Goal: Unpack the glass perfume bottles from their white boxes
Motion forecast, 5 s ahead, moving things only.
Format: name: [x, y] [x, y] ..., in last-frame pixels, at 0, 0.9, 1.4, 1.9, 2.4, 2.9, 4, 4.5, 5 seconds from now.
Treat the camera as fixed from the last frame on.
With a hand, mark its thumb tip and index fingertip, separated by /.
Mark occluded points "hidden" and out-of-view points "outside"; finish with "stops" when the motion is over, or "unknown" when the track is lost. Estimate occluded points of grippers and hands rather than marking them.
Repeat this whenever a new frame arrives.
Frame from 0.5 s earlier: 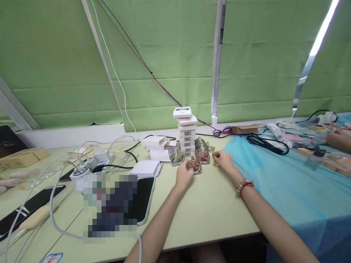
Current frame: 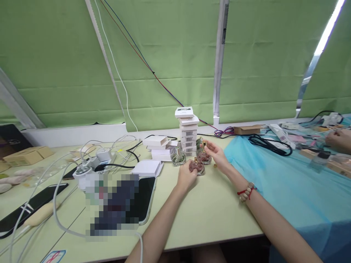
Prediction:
pink glass perfume bottle: [197, 169] [199, 168] [198, 168] [199, 168] [198, 169] [196, 166] [182, 161] [180, 159] [180, 159]
pink glass perfume bottle: [204, 159] [204, 159] [204, 159] [204, 159] [204, 159] [204, 159] [203, 159] [197, 164] [198, 166]
gold bottle cap: [205, 145] [196, 157] [195, 158] [195, 158] [195, 159] [195, 158] [181, 151] stops
left hand: [194, 171]/[196, 167] [195, 171]/[197, 168] [194, 172]/[196, 168] [195, 171]/[197, 167] [195, 171]/[197, 168] [199, 167]/[194, 162] [190, 161]/[190, 157] [199, 164]/[195, 155] [199, 164]/[198, 157]
right hand: [205, 147]/[203, 140] [197, 160]/[195, 155] [196, 160]/[194, 156] [195, 162]/[194, 156] [195, 163]/[194, 158] [196, 160]/[196, 155] [200, 157]/[202, 153] [198, 159]/[196, 156] [198, 157]/[195, 157]

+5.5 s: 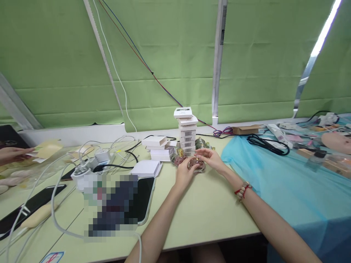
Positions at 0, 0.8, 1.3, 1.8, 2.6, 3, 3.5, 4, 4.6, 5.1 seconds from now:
small gold spray nozzle: hidden [214, 164] [214, 164] [214, 164] [214, 164] [214, 164] [214, 164] [213, 164] [211, 163] [200, 152]
right hand: [197, 157]/[195, 152] [223, 141]/[221, 140] [211, 144]/[208, 141] [199, 157]/[196, 152] [204, 153]/[201, 148] [200, 159]/[198, 152] [216, 144]/[214, 142] [211, 160]/[209, 153] [210, 164]/[210, 163] [200, 153]/[197, 151]

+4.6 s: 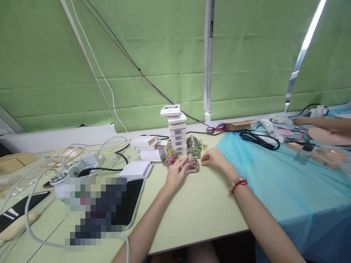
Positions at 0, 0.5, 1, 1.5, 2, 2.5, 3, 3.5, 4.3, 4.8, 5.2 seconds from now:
gold bottle cap: [209, 160] [209, 160] [209, 160] [209, 160] [209, 160] [209, 160] [209, 159] [209, 159] [195, 149] [199, 142] [194, 146]
small gold spray nozzle: [202, 162] [189, 152] [189, 155] [190, 156] hidden hidden hidden hidden hidden [199, 162] [199, 162]
left hand: [187, 164]/[189, 157] [189, 164]/[190, 158] [189, 164]/[190, 158] [189, 165]/[190, 158] [189, 164]/[190, 158] [190, 165]/[190, 159] [189, 164]/[188, 158] [190, 165]/[189, 161] [192, 167]/[191, 161] [192, 164]/[192, 161] [194, 165]/[195, 162]
right hand: [202, 163]/[202, 162] [190, 152]/[187, 151] [189, 158]/[188, 155] [191, 156]/[188, 154] [190, 156]/[190, 155] [197, 152]/[198, 150] [192, 153]/[189, 152] [206, 158]/[208, 153] [191, 149]/[191, 150] [201, 138]/[199, 140] [194, 146]/[193, 147]

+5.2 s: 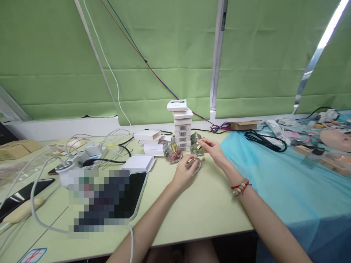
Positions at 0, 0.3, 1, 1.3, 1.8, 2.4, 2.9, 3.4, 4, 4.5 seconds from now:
pink glass perfume bottle: [194, 164] [194, 163] [194, 164] [192, 166] [192, 165] [192, 164] [192, 175] [194, 178] [193, 183] [193, 175]
gold bottle cap: [200, 142] [201, 142] [210, 153] hidden hidden hidden hidden hidden hidden hidden
left hand: [198, 161]/[199, 158] [199, 162]/[198, 156] [199, 160]/[196, 158] [197, 162]/[196, 156] [195, 163]/[194, 158] [197, 161]/[195, 160] [193, 166]/[193, 170] [193, 171]/[188, 174] [194, 176]/[190, 178] [197, 171]/[195, 176]
right hand: [199, 142]/[198, 143] [199, 141]/[198, 143] [206, 154]/[207, 154] [187, 157]/[186, 157] [187, 158]/[190, 150] [205, 145]/[206, 147] [186, 163]/[194, 169] [190, 165]/[195, 167] [186, 169]/[193, 172] [205, 145]/[216, 151]

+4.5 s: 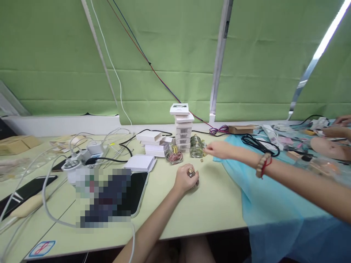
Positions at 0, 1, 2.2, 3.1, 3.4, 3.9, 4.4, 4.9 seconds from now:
pink glass perfume bottle: [192, 176] [190, 166] stops
left hand: [196, 172]/[194, 177] [197, 165]/[191, 164] stops
right hand: [204, 147]/[214, 154] [207, 156]/[203, 153] [210, 146]/[205, 142] [205, 143]/[201, 142] [206, 145]/[202, 143] [210, 144]/[204, 142] [205, 150]/[199, 143] [208, 148]/[202, 144]

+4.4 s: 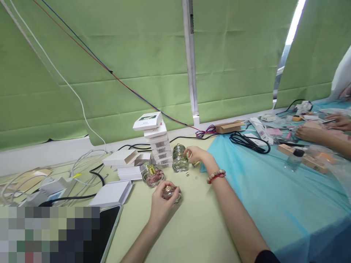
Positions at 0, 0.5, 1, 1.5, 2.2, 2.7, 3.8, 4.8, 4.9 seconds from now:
small gold spray nozzle: [188, 174] [188, 174] [188, 174] [188, 174] [188, 174] [185, 174] [185, 160] [192, 172] [192, 172]
right hand: [192, 163]/[185, 155] [195, 160]/[188, 155] [193, 156]/[187, 154] [196, 157]/[189, 155] [196, 163]/[189, 160] [190, 177]/[183, 176] [183, 163]/[184, 159] [194, 179]/[194, 178] [196, 181]/[195, 180]

